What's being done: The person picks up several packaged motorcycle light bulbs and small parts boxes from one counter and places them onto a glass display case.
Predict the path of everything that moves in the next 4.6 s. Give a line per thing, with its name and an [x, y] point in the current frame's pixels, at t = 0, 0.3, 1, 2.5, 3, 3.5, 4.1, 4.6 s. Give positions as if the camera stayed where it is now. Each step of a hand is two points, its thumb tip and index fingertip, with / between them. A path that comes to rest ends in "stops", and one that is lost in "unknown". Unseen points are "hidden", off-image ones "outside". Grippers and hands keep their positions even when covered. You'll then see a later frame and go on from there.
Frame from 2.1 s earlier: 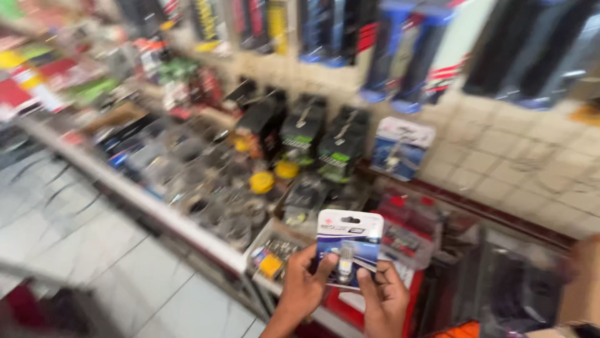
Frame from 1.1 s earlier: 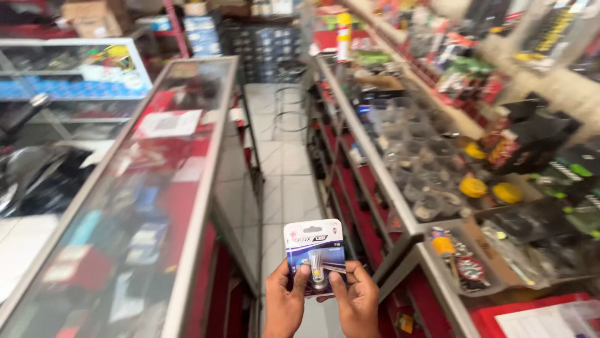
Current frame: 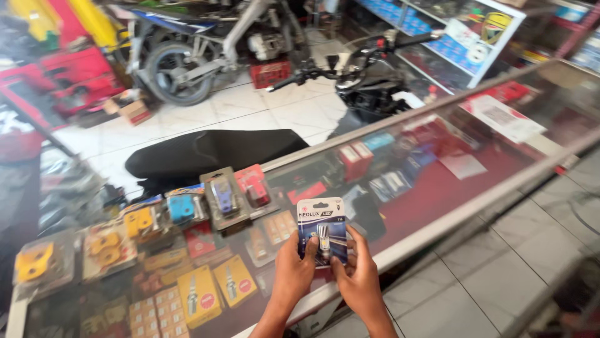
blue and white Neolux LED bulb pack: [322, 232] [298, 207] [280, 172] [275, 180] [277, 180] [284, 190] [284, 190] hidden
left hand: [315, 238]/[311, 239] [306, 230]/[272, 206] [279, 209]/[266, 188] [281, 215]/[264, 195] [289, 223]/[281, 194] [377, 289]/[388, 259] outside outside
right hand: [334, 258]/[345, 224] [312, 224]/[317, 201] [293, 184]/[295, 168] [279, 197]/[278, 178] [292, 197]/[291, 172] [396, 274]/[402, 257] outside outside

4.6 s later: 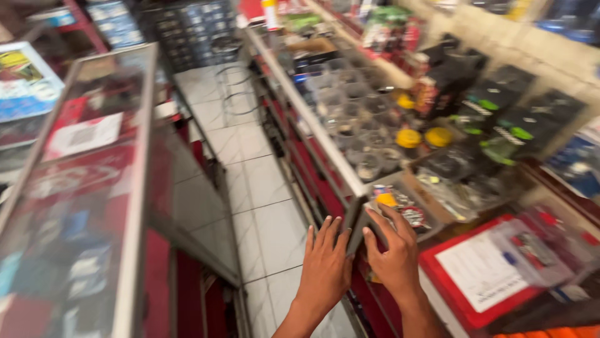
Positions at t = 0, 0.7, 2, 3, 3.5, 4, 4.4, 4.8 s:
blue and white Neolux LED bulb pack: [574, 164] [574, 164] outside [548, 229] [448, 221] [339, 199] [255, 208] [155, 223]
left hand: [350, 256]/[347, 230] [535, 276]/[550, 249] outside [574, 218]/[576, 210] [451, 216]/[453, 217] [328, 198]/[332, 202] [225, 211]/[231, 214] [110, 239]/[116, 233]
right hand: [366, 228]/[369, 208] [551, 253]/[580, 238] outside [587, 247]/[580, 238] [481, 228]/[477, 223] [351, 200]/[349, 198] [248, 206]/[248, 206] [133, 222]/[131, 220]

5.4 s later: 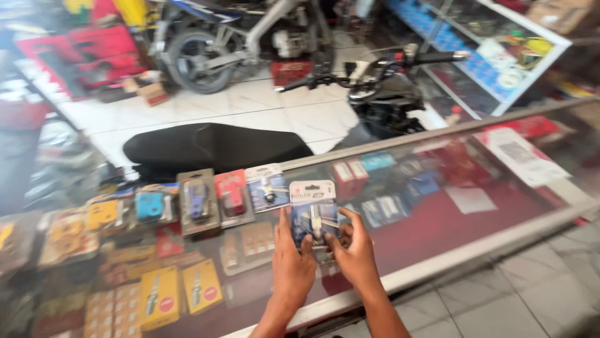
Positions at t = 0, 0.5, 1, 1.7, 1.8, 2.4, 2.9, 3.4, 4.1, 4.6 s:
blue and white Neolux LED bulb pack: [314, 214] [264, 181] [263, 184] [263, 186] [262, 186] [261, 183] [262, 185] [263, 187] [263, 187] hidden
left hand: [309, 236]/[282, 207] [262, 204]/[245, 183] [270, 207]/[253, 186] [275, 209]/[257, 186] [274, 210]/[258, 187] [270, 211]/[260, 186] [272, 212]/[261, 185] [318, 225]/[313, 196] outside outside
right hand: [326, 237]/[338, 213] [278, 192]/[278, 184] [275, 191]/[277, 187] [276, 189]/[276, 189] [275, 188]/[276, 187] [274, 188]/[276, 186] [280, 190]/[284, 186] [324, 217]/[327, 205] outside outside

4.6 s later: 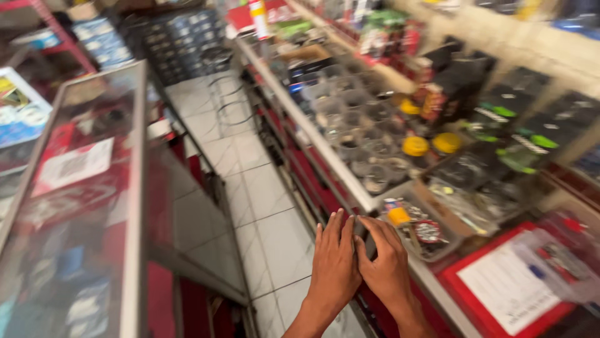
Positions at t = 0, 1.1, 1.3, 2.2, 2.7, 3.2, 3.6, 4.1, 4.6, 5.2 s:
blue and white Neolux LED bulb pack: hidden outside outside outside outside outside [549, 228] [380, 183] [183, 211] outside
left hand: [356, 245]/[350, 218] outside outside outside outside outside/[596, 228] [517, 236]/[515, 232] [367, 191]/[369, 190] [177, 218]/[189, 218] [13, 287]/[23, 286]
right hand: [359, 238]/[361, 216] outside outside outside outside outside [544, 259]/[551, 253] [397, 212]/[396, 200] [224, 221]/[223, 213] [48, 264]/[43, 261]

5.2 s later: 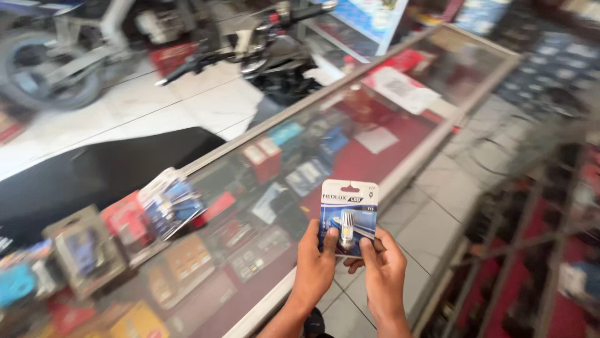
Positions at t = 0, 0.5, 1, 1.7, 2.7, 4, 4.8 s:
blue and white Neolux LED bulb pack: [348, 219] [282, 192] [191, 200] [163, 194] [162, 195] [170, 196] [170, 196]
left hand: [335, 228]/[335, 229] [276, 210]/[262, 198] [186, 218]/[155, 208] [177, 203]/[142, 197] [178, 205]/[145, 200] [216, 208]/[201, 185] [404, 247]/[407, 218]
right hand: [364, 238]/[359, 226] [301, 201]/[297, 190] [214, 200]/[209, 187] [175, 192]/[176, 183] [177, 192]/[179, 184] [222, 204]/[220, 180] [412, 252]/[425, 232]

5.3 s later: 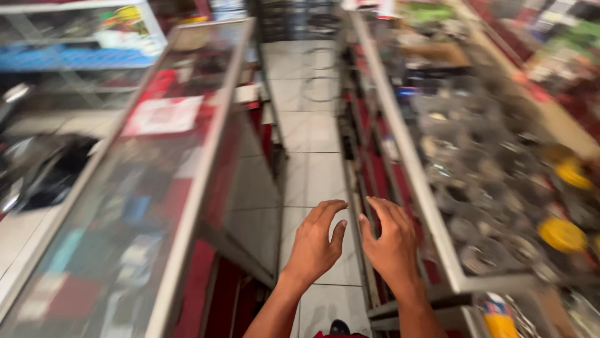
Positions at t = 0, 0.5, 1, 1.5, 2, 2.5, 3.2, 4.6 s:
black and green Luximos box: hidden outside outside outside outside outside [470, 241] [89, 275]
left hand: [343, 223]/[345, 205] [466, 235]/[476, 222] outside outside outside outside [456, 252]/[465, 232] [104, 297]/[60, 284]
right hand: [362, 217]/[370, 197] [480, 238]/[498, 226] outside outside outside outside [456, 269]/[498, 252] [117, 291]/[100, 252]

